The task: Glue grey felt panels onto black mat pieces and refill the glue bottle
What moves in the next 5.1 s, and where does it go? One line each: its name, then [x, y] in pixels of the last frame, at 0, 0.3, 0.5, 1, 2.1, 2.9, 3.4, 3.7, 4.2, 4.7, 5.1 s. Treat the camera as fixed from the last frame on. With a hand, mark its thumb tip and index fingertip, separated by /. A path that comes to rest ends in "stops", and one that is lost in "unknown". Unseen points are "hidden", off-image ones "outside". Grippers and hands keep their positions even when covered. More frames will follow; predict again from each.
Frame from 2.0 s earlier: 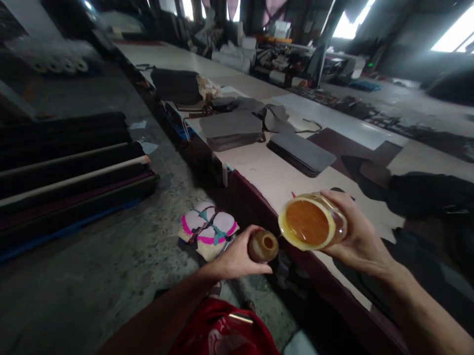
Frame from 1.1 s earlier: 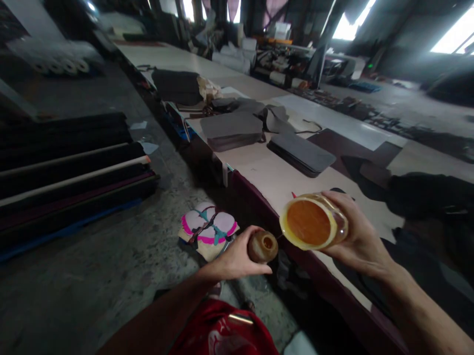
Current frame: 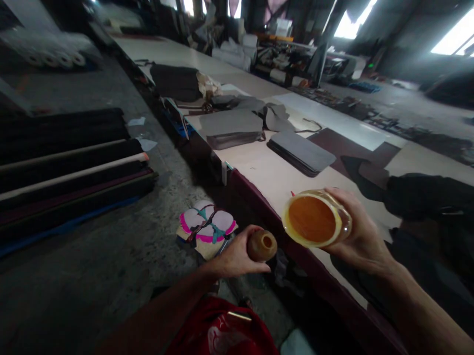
clear jar of amber glue: [318, 218] [315, 217] [309, 220] [307, 220] [298, 199] [322, 190] [282, 186] [277, 187] stops
small plastic glue squeeze bottle: [261, 246] [262, 244] [264, 240] [267, 239] [277, 263] [220, 222] [219, 210] [221, 206] [227, 203] [233, 204] [233, 206]
red pointed nozzle cap: [293, 193] [293, 193] [293, 193] [293, 193] [293, 193] [293, 193] [293, 193] [293, 193] [293, 194] [294, 196] [305, 200]
left hand: [270, 272]/[263, 233] [270, 270]/[264, 231] [273, 267]/[268, 226] [275, 266]/[272, 227] [280, 294]/[287, 252] [227, 236]/[225, 213] [230, 217]/[223, 200] [231, 213]/[224, 197] [235, 211]/[229, 194] [242, 213]/[236, 195] [241, 217]/[236, 197]
right hand: [309, 236]/[327, 190] [306, 234]/[322, 190] [303, 236]/[316, 193] [303, 235]/[314, 193] [286, 209]/[306, 182] [307, 189]/[321, 186] [271, 186]/[285, 184] [269, 188]/[282, 183] [293, 190]/[296, 192] [292, 198]/[294, 198] [299, 201]/[300, 204]

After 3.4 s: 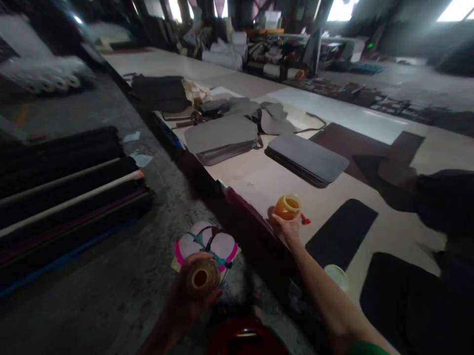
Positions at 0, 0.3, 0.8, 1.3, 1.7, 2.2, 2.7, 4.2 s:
small plastic glue squeeze bottle: [201, 278] [203, 270] [211, 265] [218, 270] [219, 272] [202, 288] [186, 283] [217, 285]
red pointed nozzle cap: [305, 219] [305, 219] [304, 218] [303, 218] [320, 237] [247, 258] hidden [245, 271]
left hand: [217, 286]/[206, 259] [218, 278]/[208, 253] [224, 275]/[215, 249] [232, 285]/[222, 253] [230, 291]/[223, 256] [213, 311]/[208, 271] [200, 304]/[192, 264] [227, 325]/[221, 267]
right hand: [274, 214]/[290, 208] [271, 216]/[286, 206] [301, 213]/[305, 214] [301, 222]/[303, 221] [311, 241]/[313, 240] [247, 277]/[244, 269] unknown

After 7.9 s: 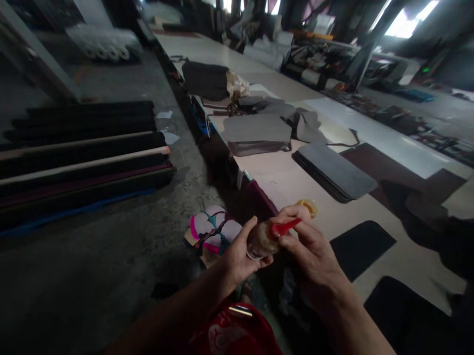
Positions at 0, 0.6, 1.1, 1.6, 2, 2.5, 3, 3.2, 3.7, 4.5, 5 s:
red pointed nozzle cap: [282, 228] [270, 215] [280, 217] [274, 217] [283, 223] [271, 217] [279, 229] [280, 224] [267, 220] [283, 225] [283, 227]
left hand: [255, 218]/[266, 228] [251, 216]/[264, 223] [255, 216]/[267, 223] [257, 215]/[269, 223] [260, 217]/[269, 225] [257, 217]/[268, 224] [262, 220]/[272, 228] [261, 218]/[271, 225] [256, 217]/[267, 227] [265, 222]/[273, 228] [259, 221]/[268, 228]
right hand: [281, 236]/[272, 227] [321, 217]/[288, 201] [281, 226]/[271, 223] [305, 223]/[281, 201] [283, 231]/[274, 223] [308, 225]/[289, 201] [279, 236]/[271, 226] [279, 231]/[273, 222] [307, 235]/[295, 202] [282, 232]/[276, 222] [281, 233]/[277, 223]

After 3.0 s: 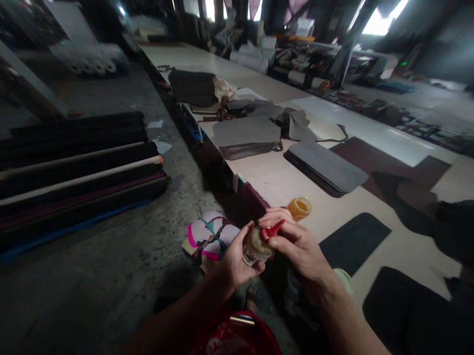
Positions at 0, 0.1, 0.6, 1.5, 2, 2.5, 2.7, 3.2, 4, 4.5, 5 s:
small plastic glue squeeze bottle: [256, 247] [256, 243] [253, 240] [259, 244] [257, 243] [258, 240] [248, 227] [263, 237] [286, 253] [305, 231] [317, 217]
red pointed nozzle cap: [270, 231] [270, 226] [260, 222] [274, 227] [274, 228] [272, 226] [250, 203] [273, 219] [312, 247] [322, 224] [329, 210]
left hand: [254, 223]/[265, 231] [254, 221]/[263, 227] [249, 221]/[260, 229] [258, 224]/[267, 229] [252, 224]/[262, 230] [250, 221]/[260, 226] [241, 213]/[256, 216] unknown
right hand: [268, 239]/[261, 229] [268, 233]/[262, 224] [295, 235]/[282, 202] [272, 234]/[266, 225] [271, 235]/[267, 225] [273, 237]/[273, 215] [295, 230]/[300, 204] [247, 234]/[263, 201] [284, 250]/[293, 242] unknown

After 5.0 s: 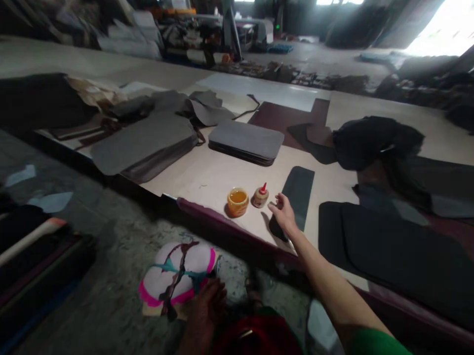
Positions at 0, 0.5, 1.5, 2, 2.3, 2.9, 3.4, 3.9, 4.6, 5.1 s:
clear jar of amber glue: [237, 202] [237, 202] [237, 202] [237, 200] [237, 201] [241, 243] [225, 269] [221, 274] [231, 273] [228, 276]
white round jar lid: [298, 242] [298, 240] [287, 260] [285, 264] [284, 263] [259, 234] [235, 263] [230, 269] [230, 271] [226, 276]
left hand: [219, 284]/[215, 280] [227, 285]/[226, 280] [239, 225]/[224, 214] [246, 211]/[233, 198] [246, 209]/[232, 198] [251, 259]/[232, 232] [238, 290]/[216, 255] [234, 295]/[213, 255] [241, 296]/[226, 257] [239, 303]/[224, 260]
right hand: [269, 202]/[276, 195] [304, 243]/[307, 243] [292, 257]/[285, 249] [295, 259]/[283, 251] [295, 264]/[282, 248] [260, 255]/[268, 217] [229, 299]/[239, 247] [229, 308]/[224, 258] [221, 281]/[208, 255] [224, 282]/[204, 261]

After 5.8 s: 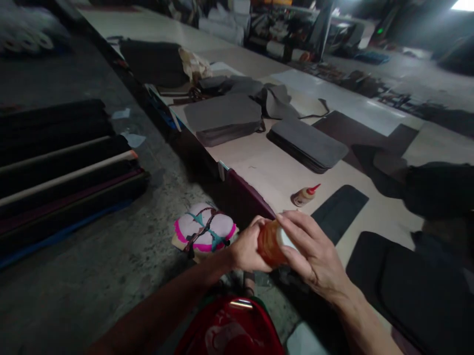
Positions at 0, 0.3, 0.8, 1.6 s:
clear jar of amber glue: [273, 243] [270, 249] [243, 283] [253, 279]
white round jar lid: [286, 239] [282, 247] [252, 289] [262, 285]
left hand: [276, 268]/[274, 230] [271, 273]/[273, 235] [242, 303]/[247, 265] [249, 298]/[239, 265]
right hand: [281, 247]/[275, 216] [274, 257]/[271, 224] [244, 312]/[250, 268] [257, 294]/[262, 270]

